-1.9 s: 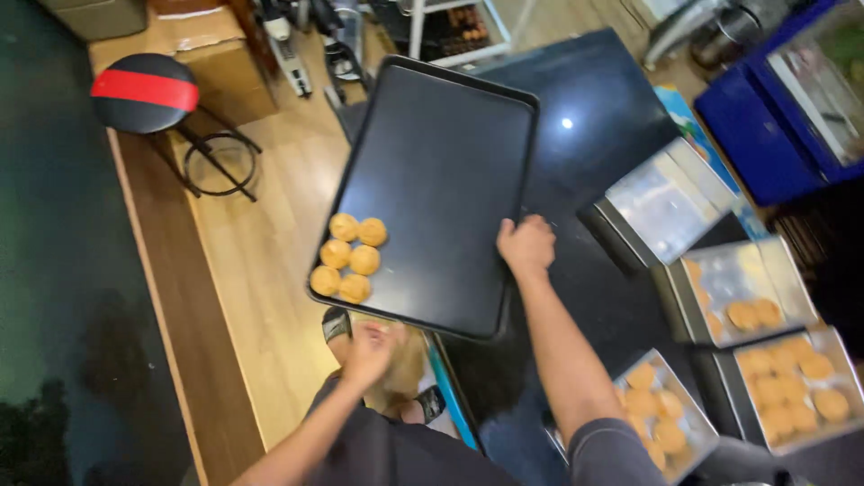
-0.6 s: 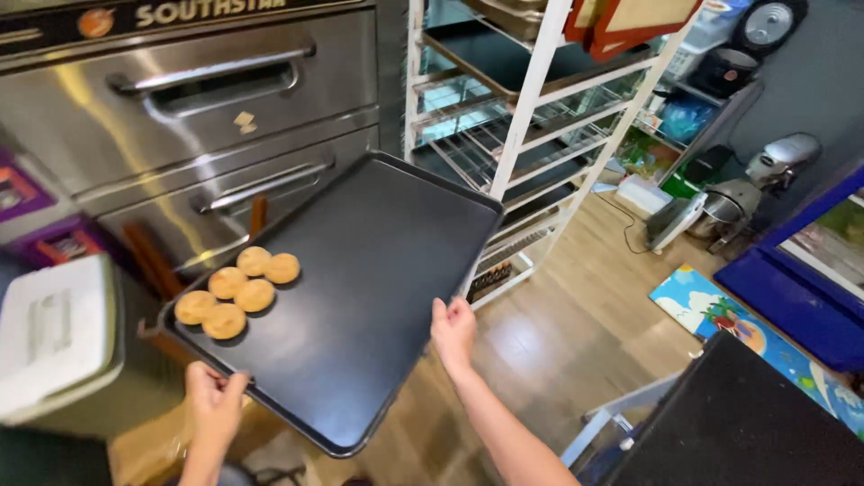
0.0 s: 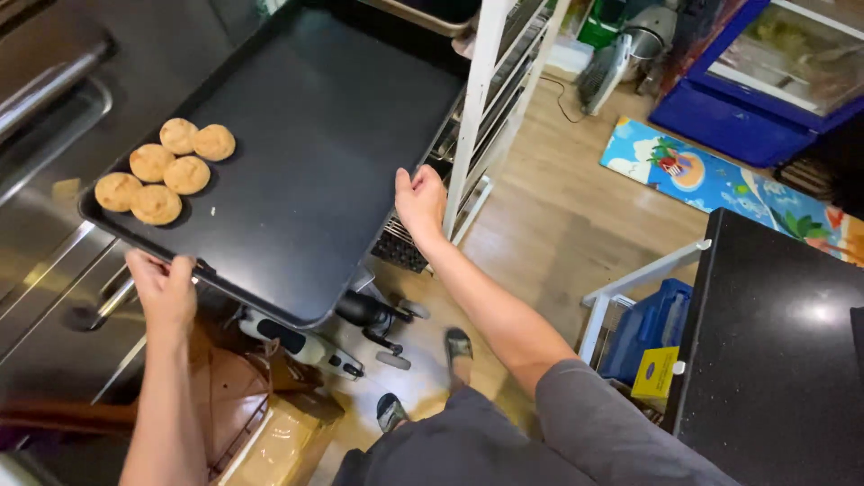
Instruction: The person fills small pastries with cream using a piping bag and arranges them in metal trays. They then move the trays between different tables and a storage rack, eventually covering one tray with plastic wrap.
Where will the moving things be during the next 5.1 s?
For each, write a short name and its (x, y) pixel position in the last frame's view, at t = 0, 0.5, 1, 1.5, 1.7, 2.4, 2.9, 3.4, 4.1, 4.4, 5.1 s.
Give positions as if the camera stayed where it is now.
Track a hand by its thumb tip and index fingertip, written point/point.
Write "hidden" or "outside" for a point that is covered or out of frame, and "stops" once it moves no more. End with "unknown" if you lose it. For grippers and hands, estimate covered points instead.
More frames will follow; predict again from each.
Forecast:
black baking sheet with six pastries: (297, 155) (337, 107) (319, 53) hidden hidden hidden hidden hidden hidden hidden hidden
empty rectangular metal tray: (863, 363) (863, 363) (863, 363) (863, 363) (863, 363) (863, 363) (863, 363) outside (863, 362) outside outside
left hand: (186, 254)/(166, 258) (255, 142)/(240, 146) (258, 44)/(244, 50) (340, 44)/(345, 56) (390, 117)/(398, 135) (634, 330)/(627, 325) (843, 392)/(844, 354) (862, 393)/outside (825, 419)/(790, 399) (854, 480)/(830, 458) outside
right hand: (401, 170)/(417, 191) (410, 165)/(418, 174) (434, 212)/(436, 220) (467, 170)/(464, 176) (546, 218)/(540, 224) outside outside outside outside outside outside

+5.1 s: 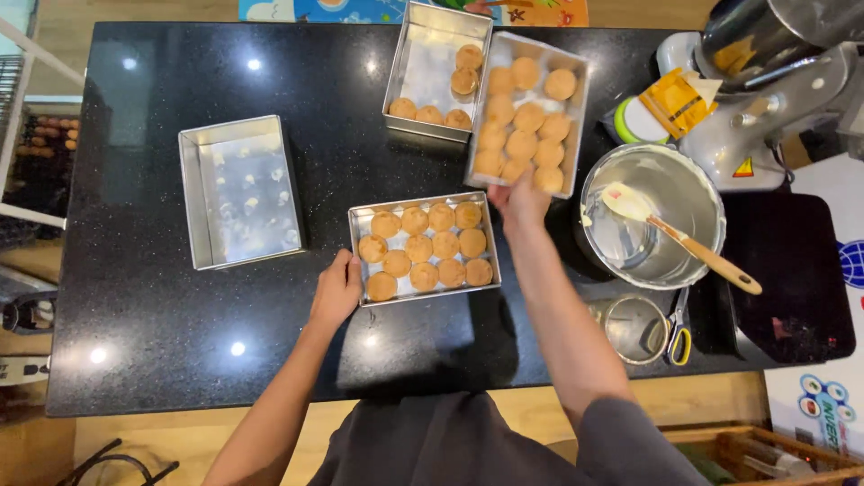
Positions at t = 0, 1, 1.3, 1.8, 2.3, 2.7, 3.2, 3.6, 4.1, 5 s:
metal tray full of pastries: (424, 248) (481, 261) stops
metal tray full of pastries: (528, 116) (446, 239) (427, 310) stops
metal tray with five pastries: (437, 73) (437, 78) (418, 40) (413, 228) (429, 249) (426, 232) (420, 226) (405, 216) (410, 163) (421, 208)
left hand: (356, 258)/(353, 264) (407, 114)/(407, 121) (350, 64)/(360, 88) (326, 221)/(329, 238) (345, 231)/(340, 229) (331, 266)/(353, 275) (343, 269)/(355, 272) (313, 253)/(332, 259) (327, 215)/(336, 223) (319, 222)/(347, 247)
right hand: (526, 164)/(515, 164) (422, 324)/(411, 329) (461, 323)/(454, 340) (551, 263)/(524, 270) (514, 255)/(512, 264) (527, 248)/(506, 255) (520, 232)/(501, 238) (522, 219)/(494, 228) (524, 168)/(509, 186) (507, 217)/(496, 223)

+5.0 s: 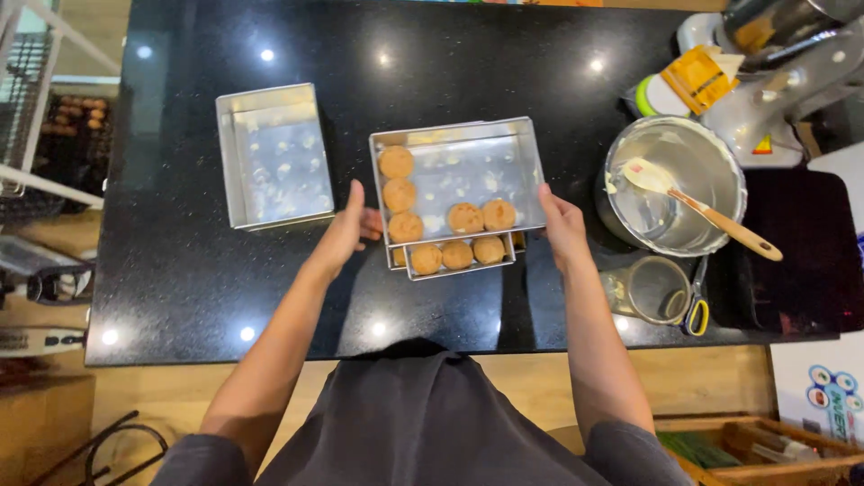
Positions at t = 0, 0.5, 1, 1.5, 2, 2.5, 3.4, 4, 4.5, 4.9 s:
empty rectangular metal tray: (275, 155) (275, 155) (293, 150) (308, 53) (570, 82) (769, 147) (826, 176) (782, 162) (703, 159) (844, 129)
metal tray with five pastries: (456, 181) (457, 174) (469, 175) (486, 187) (334, 175) stops
clear plastic measuring cup: (651, 289) (651, 289) (651, 289) (651, 289) (651, 289) (765, 307) outside outside outside outside
left hand: (361, 189)/(385, 217) (299, 209)/(318, 221) (291, 203)/(297, 207) (295, 150)/(307, 162) (436, 163)/(438, 180) (561, 203)/(560, 219) (568, 249)/(571, 259) (559, 226)/(558, 238) (534, 208)/(528, 220) (582, 208)/(580, 219)
right hand: (542, 191)/(530, 199) (539, 188)/(531, 191) (575, 202)/(543, 212) (577, 223)/(547, 226) (490, 230)/(480, 229) (649, 313)/(736, 308) (807, 236)/outside (794, 212)/outside (683, 193)/(747, 146) (761, 195)/(820, 165)

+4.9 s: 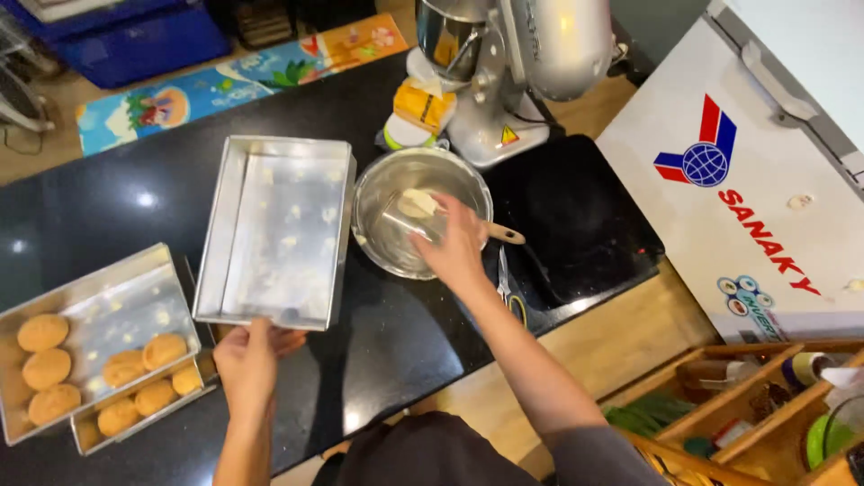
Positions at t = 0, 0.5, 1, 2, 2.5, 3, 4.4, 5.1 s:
empty rectangular metal tray: (274, 231) (228, 270) (353, 227) (249, 169) stops
clear plastic measuring cup: (416, 223) (408, 275) (408, 275) hidden hidden hidden hidden hidden
steel mixing bowl with cream residue and spatula: (420, 212) (420, 212) (416, 244) (310, 211) (86, 458) stops
yellow-handled scissors: (509, 297) (509, 297) (509, 297) (509, 297) (475, 296) (428, 303) outside hidden
left hand: (257, 321)/(274, 326) (229, 328)/(243, 334) (355, 282)/(365, 294) (311, 359)/(322, 369) (319, 340)/(327, 348) (423, 258)/(429, 262) outside/(851, 131) (812, 58)/(782, 87)
right hand: (411, 237)/(432, 196) (430, 301)/(440, 295) (480, 273)/(479, 260) (393, 260)/(390, 228) (457, 315)/(497, 303) (453, 303)/(433, 320) outside outside

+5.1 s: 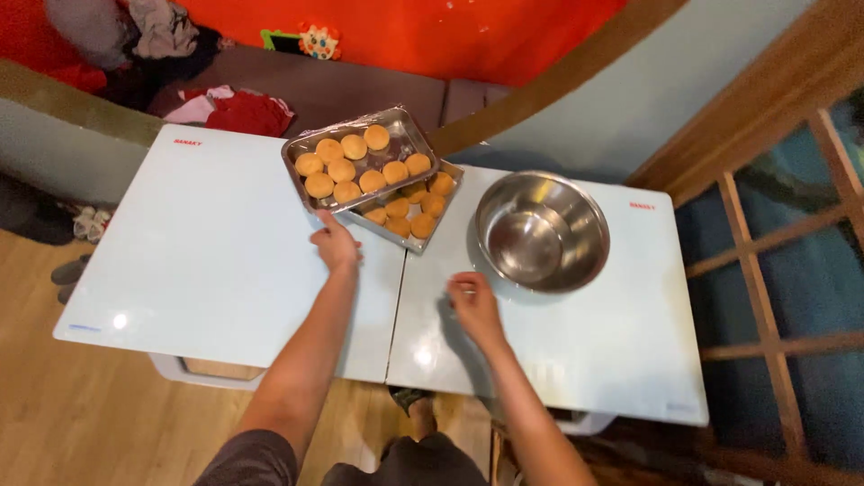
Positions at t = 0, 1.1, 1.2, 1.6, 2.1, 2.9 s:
rounded plastic-wrapped steel tray of pastries: (360, 161) (143, 337) (43, 414) outside outside hidden
square-cornered plastic-wrapped tray of pastries: (409, 207) (388, 280) (348, 299) (175, 364) outside outside
left hand: (324, 208)/(333, 230) (68, 455)/(137, 421) outside outside outside unknown
right hand: (452, 286)/(456, 282) (446, 324)/(445, 330) (417, 338)/(423, 352) (264, 385)/(271, 390) outside outside

